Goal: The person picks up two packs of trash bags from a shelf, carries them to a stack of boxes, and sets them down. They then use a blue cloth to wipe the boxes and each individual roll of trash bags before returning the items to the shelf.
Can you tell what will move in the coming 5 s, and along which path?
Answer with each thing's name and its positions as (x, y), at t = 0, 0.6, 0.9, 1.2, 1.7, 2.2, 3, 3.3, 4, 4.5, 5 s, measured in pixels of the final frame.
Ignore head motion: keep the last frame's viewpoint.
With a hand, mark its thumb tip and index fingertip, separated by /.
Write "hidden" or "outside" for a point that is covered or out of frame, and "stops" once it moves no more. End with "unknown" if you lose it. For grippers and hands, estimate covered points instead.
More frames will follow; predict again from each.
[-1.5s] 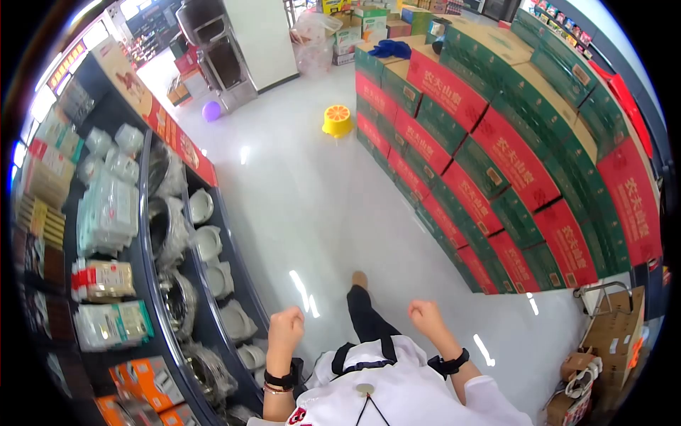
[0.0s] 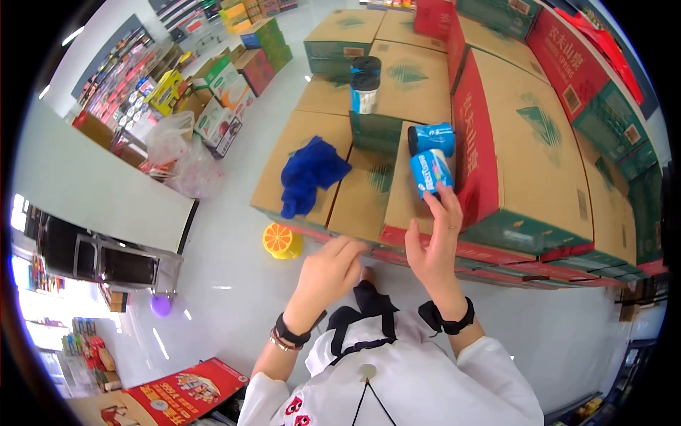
blue-labelled trash bag roll: (431, 173) (435, 169) (432, 174) (422, 169) (417, 168) (431, 159) (431, 158) (432, 159) (414, 220) (390, 283) outside
blue-labelled trash bag roll: (432, 140) (436, 133) (406, 134) (371, 146) (380, 155) (379, 152) (378, 154) (379, 155) (397, 149) (432, 249) outside
blue and white trash bag roll: (365, 94) (365, 94) (365, 94) (365, 94) (365, 94) (365, 94) (352, 52) (365, 52) (348, 65) (390, 218) (476, 399)
blue-labelled trash bag roll: (366, 67) (366, 67) (366, 67) (366, 67) (366, 67) (366, 67) (366, 67) (372, 75) (351, 95) (354, 263) (437, 418)
left hand: (353, 253)/(360, 246) (437, 145)/(426, 127) (404, 149)/(399, 128) (368, 163)/(366, 143) (376, 175)/(384, 151) (377, 169)/(380, 140) (368, 59)/(341, 36) (380, 61)/(367, 45) (353, 86)/(351, 66) (381, 249)/(400, 225) (481, 409)/(491, 385)
right hand: (415, 221)/(425, 192) (422, 189)/(438, 159) (415, 189)/(453, 162) (399, 199)/(443, 158) (403, 198)/(441, 160) (384, 190)/(391, 147) (385, 184)/(395, 147) (385, 185)/(396, 148) (394, 175)/(421, 136) (431, 260)/(428, 247) outside/(472, 420)

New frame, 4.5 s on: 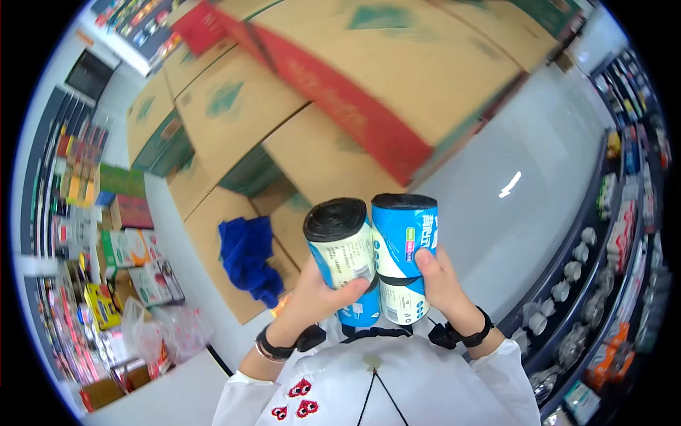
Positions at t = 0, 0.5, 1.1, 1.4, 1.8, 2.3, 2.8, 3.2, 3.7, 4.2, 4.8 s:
blue-labelled trash bag roll: (404, 300) (543, 323) (597, 238) (611, 214) (624, 196) (632, 182) (639, 200) (650, 224) hidden hidden hidden
blue-labelled trash bag roll: (404, 235) (561, 285) (603, 221) (616, 206) (627, 192) (634, 183) (640, 209) (651, 228) (645, 234) stops
blue and white trash bag roll: (342, 242) (554, 270) (598, 201) (615, 187) (625, 176) (632, 170) (644, 197) (651, 214) (650, 223) (644, 236) (645, 235)
blue-labelled trash bag roll: (360, 307) (532, 311) (589, 220) (608, 197) (620, 181) (629, 171) (641, 191) (649, 206) hidden hidden (646, 229)
left hand: (367, 281)/(356, 239) (560, 277)/(546, 248) (602, 194)/(592, 196) (618, 182)/(608, 182) (627, 171)/(620, 172) (634, 168)/(629, 167) (644, 196)/(641, 194) (650, 213)/(651, 211) (649, 220)/(650, 223) (642, 231)/(645, 239) (645, 231)/(645, 234)
right hand: (414, 248)/(396, 228) (567, 293)/(559, 276) (607, 223)/(599, 221) (620, 208)/(613, 208) (630, 194)/(624, 194) (637, 183)/(631, 185) (642, 208)/(637, 209) (650, 225)/(651, 234) (643, 232)/(647, 238) (644, 246)/(642, 248) (643, 235)/(643, 245)

